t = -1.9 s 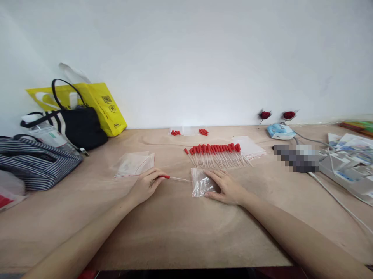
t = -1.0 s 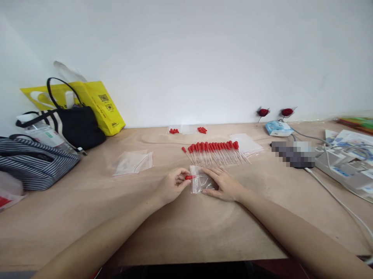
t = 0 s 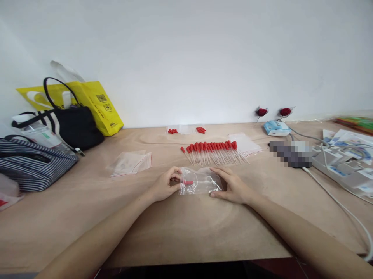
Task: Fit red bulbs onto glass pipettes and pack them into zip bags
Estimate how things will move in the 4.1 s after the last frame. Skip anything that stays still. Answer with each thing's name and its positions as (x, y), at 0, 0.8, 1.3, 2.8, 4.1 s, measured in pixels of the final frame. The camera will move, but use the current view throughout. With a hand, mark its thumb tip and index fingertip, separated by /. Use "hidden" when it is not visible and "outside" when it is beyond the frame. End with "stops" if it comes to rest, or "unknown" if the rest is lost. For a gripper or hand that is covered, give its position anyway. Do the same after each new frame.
glass pipette with red bulb: (187, 156) (187, 156) (187, 155) (180, 178) (201, 179)
left hand: (183, 184)/(182, 176) (185, 187)/(185, 171) (182, 150)/(185, 148) (172, 178)/(174, 177) (190, 146)/(188, 147)
right hand: (213, 197)/(209, 170) (214, 193)/(208, 178) stops

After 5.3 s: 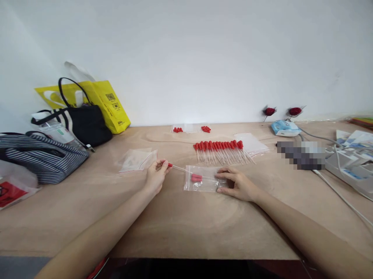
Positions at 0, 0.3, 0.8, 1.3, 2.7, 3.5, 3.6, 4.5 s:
glass pipette with red bulb: (178, 168) (191, 171) (196, 173) (203, 174) (208, 173) stops
glass pipette with red bulb: (197, 153) (197, 153) (197, 153) (197, 153) (197, 154) (195, 154) (194, 152) (179, 174)
left hand: (169, 160)/(166, 162) (181, 167)/(176, 164) (187, 172)/(186, 165) (190, 171)/(188, 167) (199, 143)/(197, 144) (194, 138)/(193, 139) (190, 137)/(189, 138) (171, 165)/(169, 166)
right hand: (219, 192)/(214, 177) (219, 192)/(214, 177) (219, 191)/(216, 169) (219, 194)/(215, 168) (221, 187)/(215, 176) stops

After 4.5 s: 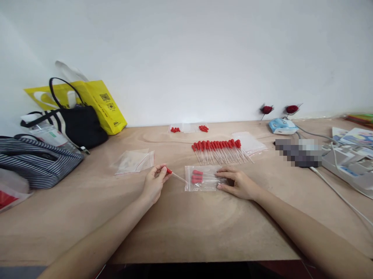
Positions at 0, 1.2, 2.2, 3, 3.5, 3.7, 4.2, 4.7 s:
glass pipette with red bulb: (177, 176) (205, 186) hidden hidden hidden hidden hidden hidden
glass pipette with red bulb: (196, 154) (196, 154) (197, 156) (172, 170) (193, 172) (192, 173) (202, 175) (206, 173)
left hand: (168, 167)/(166, 167) (193, 189)/(187, 187) (196, 143)/(195, 145) (163, 165)/(159, 166) (184, 170)/(181, 170) (186, 174)/(183, 170) (189, 176)/(186, 171) (189, 174)/(184, 173)

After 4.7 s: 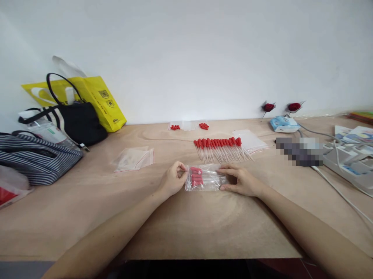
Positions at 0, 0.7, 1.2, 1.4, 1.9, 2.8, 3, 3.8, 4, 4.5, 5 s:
clear zip bag: (206, 177) (205, 178) (199, 179) (180, 176) (174, 149) stops
clear zip bag: hidden hidden hidden hidden (133, 158) (178, 181) (209, 181) (219, 188) (218, 188) (218, 183) (216, 182)
left hand: (188, 172)/(184, 171) (183, 169)/(182, 166) (186, 172)/(182, 166) (168, 171)/(165, 169) (167, 155)/(160, 150) (183, 188)/(179, 197) (204, 198)/(206, 206) (206, 181)/(209, 174) (203, 191)/(204, 179) (200, 180)/(201, 185) (201, 181)/(198, 187)

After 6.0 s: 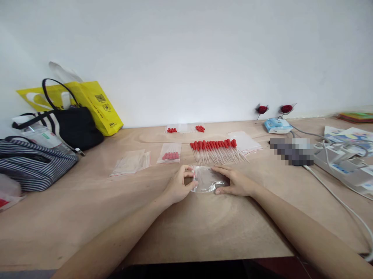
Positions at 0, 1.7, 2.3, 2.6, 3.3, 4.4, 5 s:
clear zip bag: (210, 179) (210, 178) (210, 177) (210, 177) (211, 180) (203, 184) (204, 181)
glass pipette with red bulb: (194, 152) hidden (178, 167) (186, 170) (212, 181) (205, 180) (204, 179)

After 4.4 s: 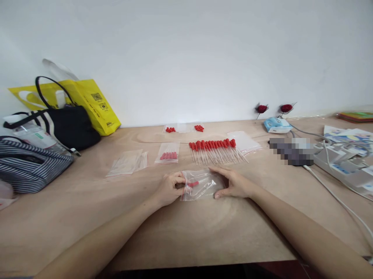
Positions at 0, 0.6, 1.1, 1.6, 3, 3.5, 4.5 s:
glass pipette with red bulb: (193, 153) (193, 153) (194, 153) (192, 154) (189, 184) (202, 182) (202, 181)
glass pipette with red bulb: hidden hidden hidden hidden (193, 153) (193, 153) (185, 148)
left hand: (191, 189)/(193, 185) (189, 184)/(192, 178) (194, 147)/(188, 151) (195, 143)/(192, 146) (182, 188)/(181, 184) (187, 182)/(182, 178) (181, 131)/(181, 130)

